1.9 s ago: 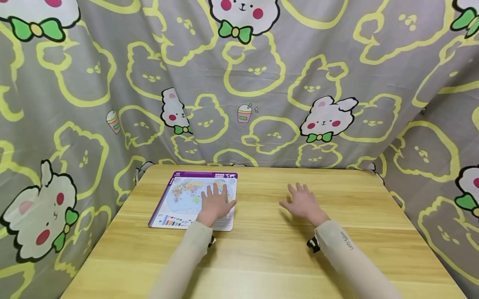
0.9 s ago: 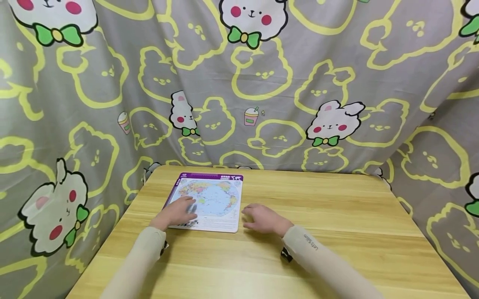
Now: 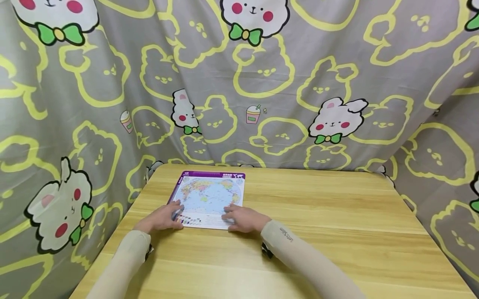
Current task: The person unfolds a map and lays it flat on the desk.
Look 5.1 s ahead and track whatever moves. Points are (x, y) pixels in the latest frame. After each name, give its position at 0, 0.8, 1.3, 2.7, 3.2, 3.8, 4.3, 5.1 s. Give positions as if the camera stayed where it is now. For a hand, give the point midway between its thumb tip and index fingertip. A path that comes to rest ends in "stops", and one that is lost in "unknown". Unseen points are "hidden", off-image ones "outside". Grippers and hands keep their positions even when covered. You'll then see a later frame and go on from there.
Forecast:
folding world map with purple border: (208, 199) (213, 199) (219, 200) (239, 203) (247, 203) (256, 202) (261, 203) (271, 203)
left hand: (182, 218) (188, 221) (194, 222) (214, 224) (224, 224) (233, 224) (240, 224) (252, 226)
right hand: (224, 225) (229, 228) (236, 230) (258, 233) (268, 233) (278, 233) (286, 231) (298, 231)

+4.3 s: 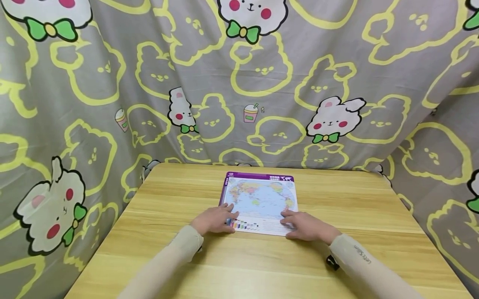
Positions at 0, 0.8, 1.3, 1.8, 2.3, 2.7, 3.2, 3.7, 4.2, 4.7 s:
folding world map with purple border: (259, 203) (268, 203) (269, 203) (269, 203) (268, 203) (268, 203) (267, 202) (267, 202) (265, 204) (264, 205)
left hand: (237, 224) (249, 226) stops
right hand: (284, 231) (296, 231) (295, 230) (295, 230) (297, 228) (300, 225) (302, 223) (303, 220) (304, 217) (303, 214)

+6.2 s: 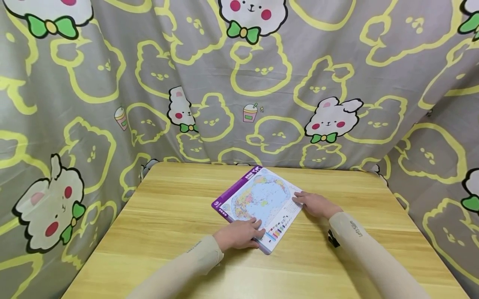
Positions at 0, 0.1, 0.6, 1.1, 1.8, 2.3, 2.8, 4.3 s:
right hand: (299, 202) (299, 202) (299, 200) (298, 198) (298, 196) (297, 200) (286, 217) (270, 243)

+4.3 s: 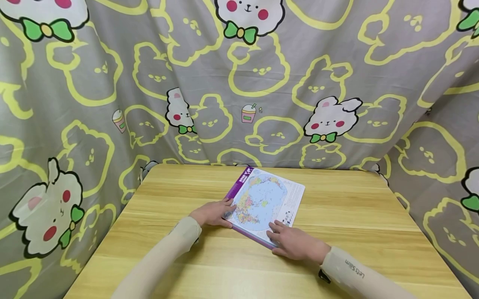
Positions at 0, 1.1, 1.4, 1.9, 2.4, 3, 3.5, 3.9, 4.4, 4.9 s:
right hand: (270, 244) (277, 240) (278, 238) (281, 234) (282, 231) unknown

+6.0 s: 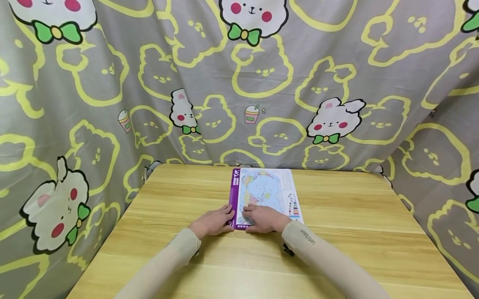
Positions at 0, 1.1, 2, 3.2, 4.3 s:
folding world map with purple border: (264, 199) (265, 198) (273, 195) (279, 190) (280, 186)
right hand: (243, 223) (249, 213) (275, 199) (305, 195) (318, 196)

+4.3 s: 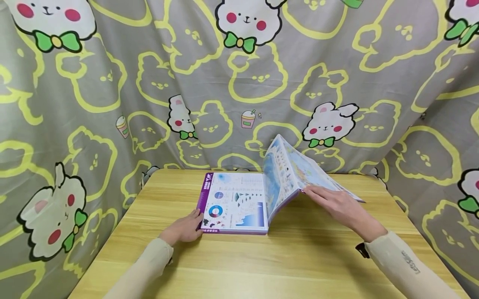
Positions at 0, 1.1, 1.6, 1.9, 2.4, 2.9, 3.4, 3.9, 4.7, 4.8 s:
folding world map with purple border: (277, 189) (276, 190) (275, 192) (275, 192) (273, 193) (271, 194) (270, 196) stops
left hand: (202, 224) (195, 223) (191, 222) (190, 222) unknown
right hand: (313, 198) (320, 202) (322, 206) (323, 209) (322, 212) (323, 215) (320, 220) (320, 225) (316, 231) (315, 231)

